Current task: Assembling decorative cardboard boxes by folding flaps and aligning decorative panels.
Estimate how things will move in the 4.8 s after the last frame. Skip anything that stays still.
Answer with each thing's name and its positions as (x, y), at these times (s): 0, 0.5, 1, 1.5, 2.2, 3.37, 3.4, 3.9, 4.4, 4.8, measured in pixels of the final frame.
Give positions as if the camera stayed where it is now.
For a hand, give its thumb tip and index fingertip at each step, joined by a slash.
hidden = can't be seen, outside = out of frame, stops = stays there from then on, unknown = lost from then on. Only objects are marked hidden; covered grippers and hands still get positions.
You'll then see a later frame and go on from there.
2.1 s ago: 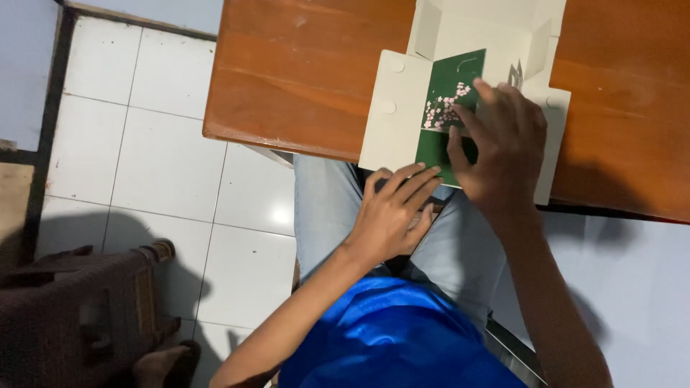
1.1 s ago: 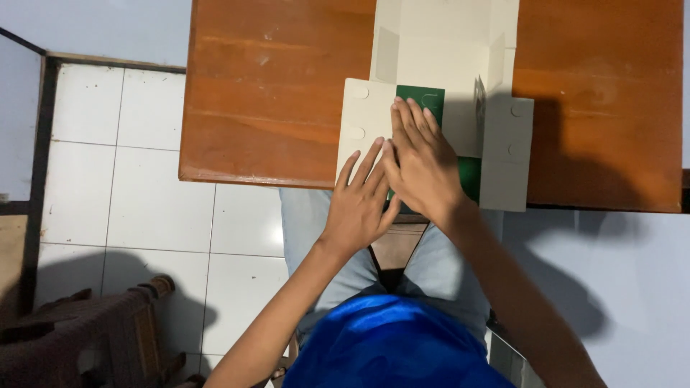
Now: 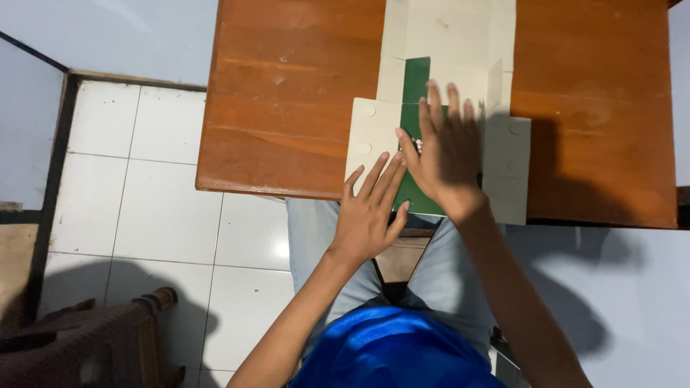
left hand: (406, 201)/(407, 163) (399, 131)/(408, 98) (403, 132)/(407, 108) (402, 135)/(407, 108) (404, 140)/(412, 99) (472, 115)/(484, 80) stops
right hand: (398, 131)/(423, 101) (419, 126)/(416, 102) (388, 105)/(401, 78) (380, 105)/(404, 75) (488, 123)/(479, 92) (490, 100)/(505, 67) (497, 91)/(516, 59) (491, 73)/(517, 53) (496, 63)/(513, 52) (511, 51)/(511, 41)

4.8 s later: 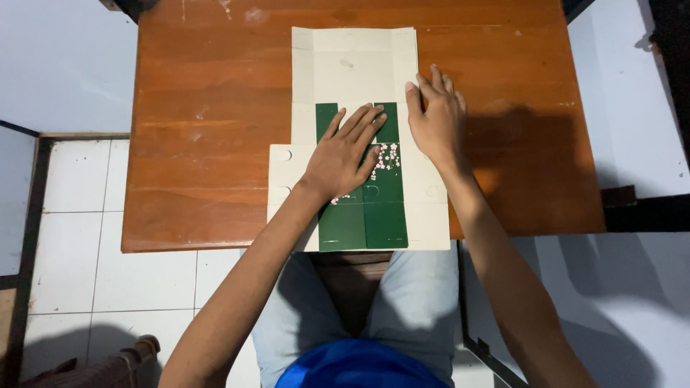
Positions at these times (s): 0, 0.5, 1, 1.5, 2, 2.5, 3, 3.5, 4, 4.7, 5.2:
left hand: (379, 148)/(385, 115) (380, 150)/(386, 119) (382, 152)/(389, 108) (381, 149)/(383, 117) (380, 149)/(382, 117) (380, 149)/(381, 119) (386, 155)/(384, 114) (387, 145)/(383, 128) (379, 142)/(385, 127) (319, 133)/(320, 103) (317, 133)/(319, 104)
right hand: (410, 86)/(415, 75) (377, 93)/(373, 82) (366, 110)/(380, 82) (359, 75)/(375, 47) (387, 45)/(406, 17) (339, 51)/(373, 24) (320, 73)/(341, 34) (280, 83)/(266, 37) (327, 93)/(320, 42) (336, 95)/(309, 81) (316, 73)/(305, 48)

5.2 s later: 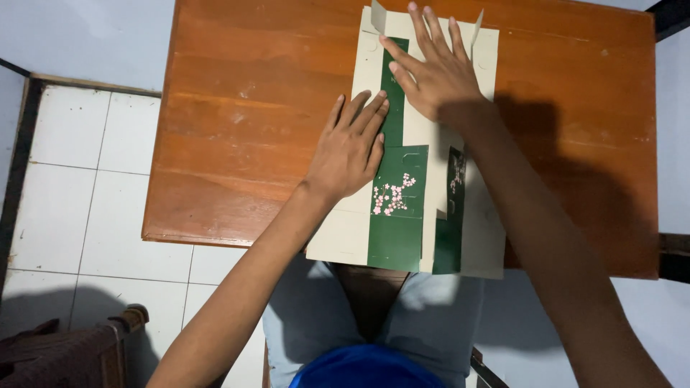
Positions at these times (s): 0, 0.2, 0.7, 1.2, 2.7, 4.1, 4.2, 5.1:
green and cream floral cardboard box: (424, 135) (422, 135) (421, 136) (422, 136) (438, 174) (441, 141) (442, 139) (455, 139)
left hand: (382, 135)/(387, 102) (381, 134)/(386, 102) (381, 135)/(384, 103) (382, 137)/(385, 104) (384, 300)/(376, 204) (457, 238)/(467, 207) (465, 235)/(483, 204) (473, 225)/(478, 210)
right hand: (392, 65)/(380, 33) (380, 71)/(378, 32) (374, 73)/(397, 29) (372, 60)/(387, 19) (457, 277)/(521, 196) (481, 201)/(506, 164) (481, 201)/(501, 166) (504, 207)/(487, 201)

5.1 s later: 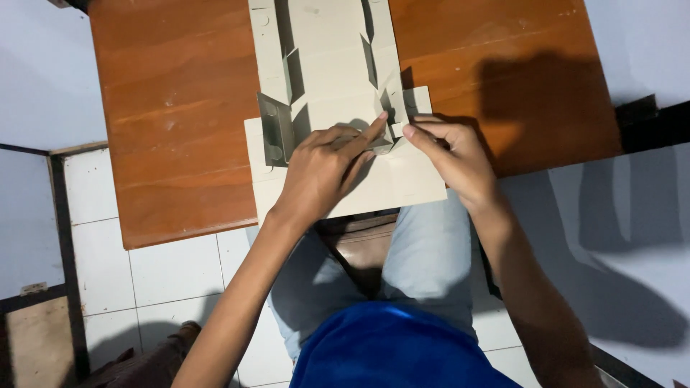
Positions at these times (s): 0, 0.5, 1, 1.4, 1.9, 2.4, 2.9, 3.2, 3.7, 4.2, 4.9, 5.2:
green and cream floral cardboard box: (332, 78) (336, 76) (338, 80) (331, 78) (300, 92) (301, 85) (298, 87) (298, 88) (296, 90) (294, 87) (295, 87) (306, 85)
left hand: (374, 152)/(378, 137) (374, 149)/(391, 133) (375, 149)/(398, 111) (368, 141)/(393, 102) (247, 148)/(246, 147) (275, 160)/(283, 152) (274, 157)/(284, 147) (274, 156)/(284, 147) (271, 157)/(283, 150) (271, 161)/(286, 155) (274, 153)/(270, 154) (290, 151)/(282, 160)
right hand: (405, 126)/(396, 127) (406, 141)/(396, 127) (399, 155)/(395, 123) (388, 147)/(392, 132) (347, 136)/(342, 127) (291, 144)/(297, 136) (284, 143)/(296, 136) (280, 144)/(297, 136) (282, 142)/(297, 139) (277, 146)/(295, 140) (292, 147)/(305, 147) (309, 142)/(317, 146)

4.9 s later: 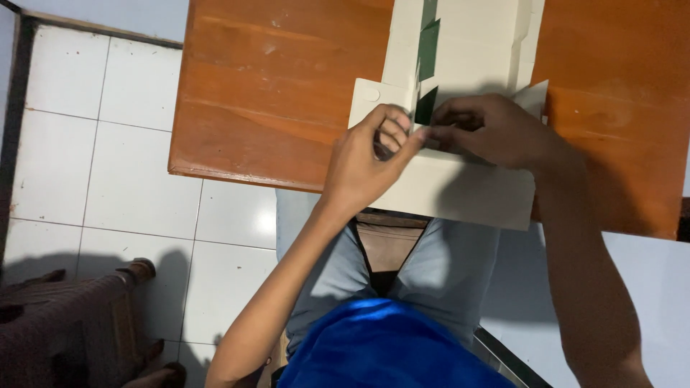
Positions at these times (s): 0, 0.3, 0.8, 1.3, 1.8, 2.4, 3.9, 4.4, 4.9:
green and cream floral cardboard box: (472, 73) (480, 75) (490, 79) (480, 73) (485, 79) (500, 103) (484, 98) (490, 101) (488, 102)
left hand: (423, 135)/(407, 133) (434, 138)/(416, 144) (425, 132)/(414, 128) (427, 90)/(414, 45) (415, 72)/(418, 33) (472, 71)/(466, 28) (516, 121)/(531, 104) (528, 126)/(540, 108) (525, 133)/(538, 111)
right hand: (425, 133)/(425, 136) (441, 134)/(439, 140) (463, 156)/(443, 160) (527, 33)/(538, 80) (524, 56)/(535, 85) (536, 110)/(556, 99) (547, 106)/(526, 109) (552, 107)/(527, 112) (552, 114)/(534, 111)

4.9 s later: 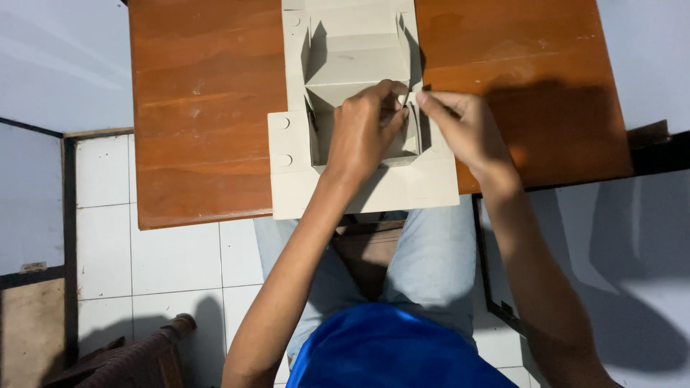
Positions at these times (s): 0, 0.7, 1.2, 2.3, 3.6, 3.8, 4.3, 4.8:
green and cream floral cardboard box: (360, 100) (390, 157) (373, 165) (377, 174) (396, 139) (358, 153) (363, 143) (363, 143)
left hand: (404, 116)/(405, 95) (386, 111)/(396, 74) (363, 113)/(366, 121) (391, 132)/(380, 115) (329, 205)/(339, 206) (346, 186)/(345, 211) (329, 178)/(337, 174) (331, 178)/(339, 172)
right hand: (410, 94)/(409, 95) (407, 108)/(404, 92) (391, 122)/(396, 112) (390, 132)/(407, 126) (430, 117)/(441, 125) (400, 118)/(417, 102) (352, 166)/(359, 159) (352, 163)/(356, 157)

